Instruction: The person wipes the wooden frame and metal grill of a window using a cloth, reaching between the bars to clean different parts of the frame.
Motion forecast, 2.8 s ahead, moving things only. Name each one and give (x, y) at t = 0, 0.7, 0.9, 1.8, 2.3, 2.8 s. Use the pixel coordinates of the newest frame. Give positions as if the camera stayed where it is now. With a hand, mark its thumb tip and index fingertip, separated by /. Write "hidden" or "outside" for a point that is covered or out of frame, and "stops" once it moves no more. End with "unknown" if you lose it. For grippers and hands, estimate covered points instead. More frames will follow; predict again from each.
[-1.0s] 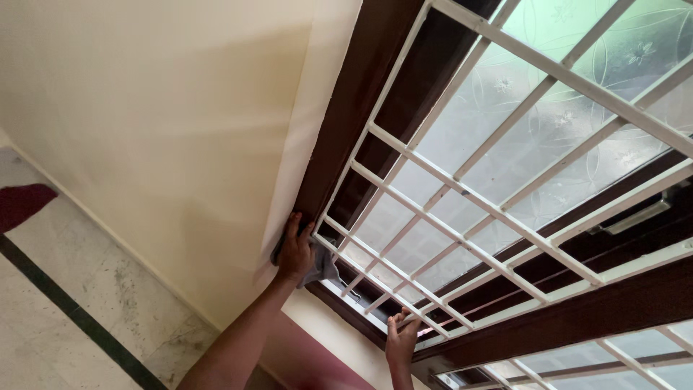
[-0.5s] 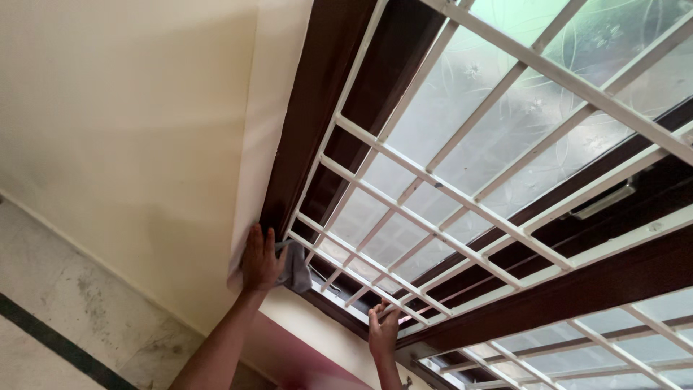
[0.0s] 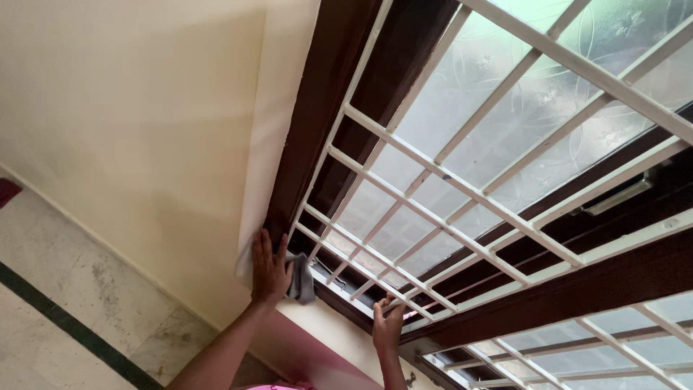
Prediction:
grey cloth: (296, 277) (273, 263) (297, 248) (285, 255) (320, 292) (325, 279)
left hand: (292, 262)/(286, 238) (291, 271)/(285, 260) (308, 255)/(307, 240) (291, 274)/(297, 257) (345, 309)/(348, 301) (354, 262)/(351, 254)

